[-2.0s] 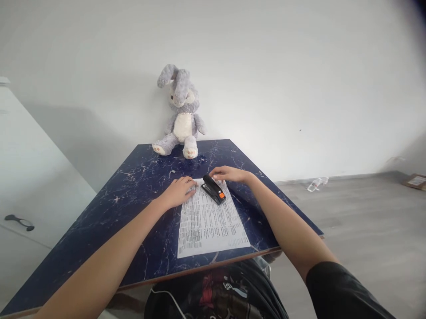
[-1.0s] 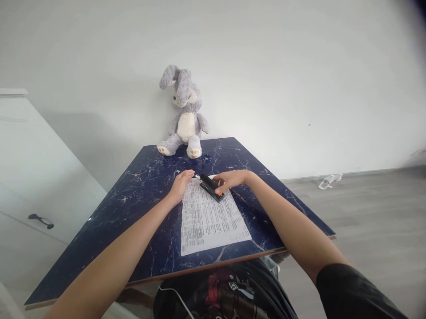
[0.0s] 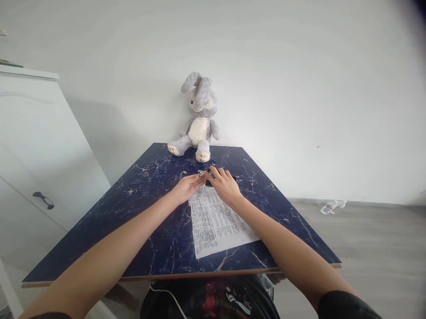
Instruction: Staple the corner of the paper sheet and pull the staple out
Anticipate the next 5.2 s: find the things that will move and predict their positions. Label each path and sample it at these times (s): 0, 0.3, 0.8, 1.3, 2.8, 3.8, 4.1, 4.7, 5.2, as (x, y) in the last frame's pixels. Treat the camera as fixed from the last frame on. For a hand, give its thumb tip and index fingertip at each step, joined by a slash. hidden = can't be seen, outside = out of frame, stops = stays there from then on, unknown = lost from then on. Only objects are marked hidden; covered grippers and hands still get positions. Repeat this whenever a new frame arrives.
black stapler with orange button: (212, 179) (211, 181) (214, 188) (218, 188) (217, 191) (215, 190) (215, 190) (216, 191) (214, 195)
left hand: (200, 175)/(202, 176) (201, 176)/(201, 179) (201, 173)/(204, 178) (207, 179)/(206, 186) (192, 176)/(191, 175) (202, 184)/(205, 185) (202, 186)/(205, 185) (201, 187)/(206, 187) (205, 198)/(208, 190)
right hand: (216, 181)/(204, 172) (217, 183)/(203, 173) (209, 190)/(209, 182) (205, 185)/(204, 180) (208, 191)/(214, 190) (210, 191)/(213, 189) (209, 191)/(213, 189) (210, 191)/(213, 189) (211, 198)/(214, 197)

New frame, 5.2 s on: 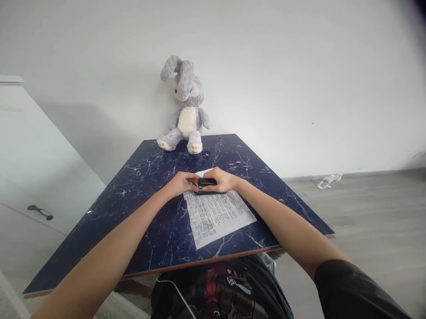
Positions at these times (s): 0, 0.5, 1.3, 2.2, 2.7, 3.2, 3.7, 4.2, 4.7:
black stapler with orange button: (208, 186) (215, 175) (233, 175) (225, 186) (223, 187) (219, 188) (229, 182) (195, 184) (240, 188)
printed paper sheet: (216, 210) (216, 210) (197, 195) (187, 192) (188, 191) (189, 191) (188, 191) (190, 195) (231, 194)
left hand: (198, 190)/(201, 181) (199, 178)/(198, 172) (218, 201)/(222, 187) (210, 197)/(218, 185) (210, 199)/(219, 187) (210, 199)/(219, 188) (209, 199)/(217, 185) (180, 162)/(179, 174) (188, 167)/(185, 179)
right hand: (203, 190)/(207, 187) (209, 174)/(216, 174) (229, 178)/(234, 175) (213, 181)/(215, 185) (209, 178)/(214, 184) (209, 183)/(213, 184) (232, 186)/(231, 183) (193, 181)/(199, 180) (240, 172)/(242, 180)

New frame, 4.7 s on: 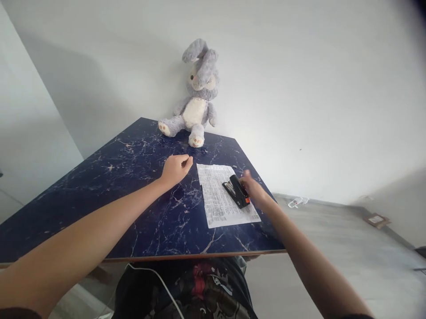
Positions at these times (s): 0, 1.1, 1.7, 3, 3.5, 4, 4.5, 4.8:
black stapler with orange button: (236, 191) (183, 189) (183, 189) (216, 185) (214, 186) (211, 178) (208, 168) (212, 163)
printed paper sheet: (224, 195) (164, 207) (209, 199) (212, 194) stops
left hand: (191, 158)/(185, 169) (178, 144)/(175, 157) (198, 179)/(203, 174) (195, 176)/(202, 174) (195, 158)/(198, 166) (192, 153)/(198, 160) (187, 156)/(196, 159) (189, 161)/(192, 158)
right hand: (239, 176)/(237, 184) (171, 164)/(170, 154) (216, 168)/(214, 164) (227, 193)/(209, 179) (227, 194)/(210, 180) (214, 186)/(201, 175) (214, 171)/(201, 165) (216, 171)/(209, 163)

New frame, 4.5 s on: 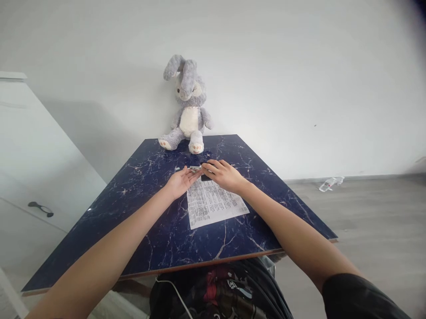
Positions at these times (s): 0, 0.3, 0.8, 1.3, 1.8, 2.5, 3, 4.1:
black stapler with orange button: (208, 173) (211, 167) (212, 181) stops
small strip of metal staples: hidden hidden (193, 168) (202, 172) (195, 171) (187, 170) hidden hidden
left hand: (187, 166)/(196, 167) (189, 169)/(192, 166) (199, 170)/(194, 166) (203, 175)/(195, 171) (176, 172)/(180, 170) (193, 170)/(192, 166) (197, 179)/(200, 178) (197, 180)/(201, 181)
right hand: (214, 174)/(201, 171) (217, 174)/(208, 167) (205, 184)/(203, 171) (208, 174)/(203, 173) (243, 163)/(243, 162) (213, 168)/(212, 167) (205, 184)/(207, 180) (205, 184)/(209, 181)

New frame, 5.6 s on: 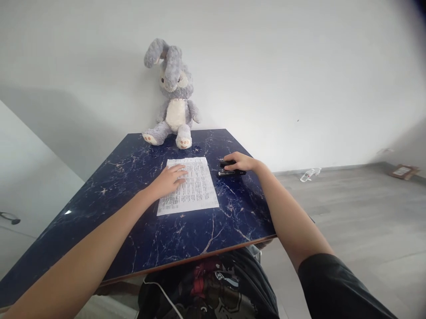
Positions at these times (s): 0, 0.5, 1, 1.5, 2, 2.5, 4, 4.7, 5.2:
black stapler with orange button: (231, 167) (222, 176) (218, 179) (213, 180) (223, 176) (231, 172) (225, 187) stops
printed paper sheet: (188, 185) (178, 178) (176, 176) (177, 178) (176, 180) (178, 178) (206, 191) (159, 216) (206, 198)
left hand: (189, 180)/(192, 174) (198, 190)/(203, 176) (202, 193)/(204, 181) (205, 194)/(209, 179) (206, 194)/(207, 184) (205, 193)/(207, 176) (170, 161)/(174, 168) (146, 151)/(152, 159) (191, 180)/(195, 175)
right hand: (224, 168)/(228, 168) (219, 180)/(222, 177) (214, 183)/(216, 180) (201, 174)/(203, 179) (195, 180)/(198, 178) (222, 176)/(223, 172) (202, 166)/(204, 159) (167, 180)/(165, 169) (206, 169)/(202, 162)

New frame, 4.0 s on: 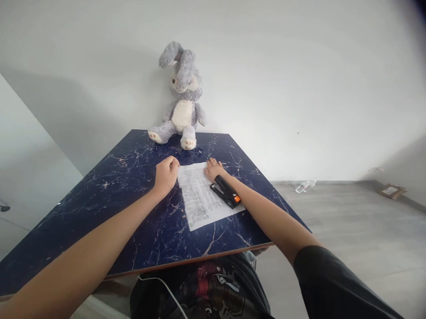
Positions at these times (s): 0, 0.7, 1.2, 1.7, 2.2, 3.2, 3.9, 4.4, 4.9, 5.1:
black stapler with orange button: (226, 191) (226, 191) (226, 191) (219, 197) (213, 189) (208, 182) (199, 173) (200, 173) (205, 168) (204, 178)
printed paper sheet: (207, 194) (161, 215) (209, 200) (205, 197) stops
left hand: (176, 161)/(180, 168) (155, 149)/(160, 157) (195, 182)/(199, 177) (191, 179)/(196, 175) (193, 181)/(196, 176) (181, 173)/(189, 170) (178, 163)/(187, 165) (186, 167)/(190, 167) (181, 160)/(182, 165) (177, 157)/(180, 160)
right hand: (205, 169)/(207, 162) (170, 179)/(169, 168) (209, 172)/(205, 165) (231, 206)/(218, 193) (219, 194)/(211, 189) (217, 189)/(204, 174) (206, 175)/(193, 171) (205, 173)/(195, 171) (211, 174)/(203, 168) (206, 183)/(208, 181)

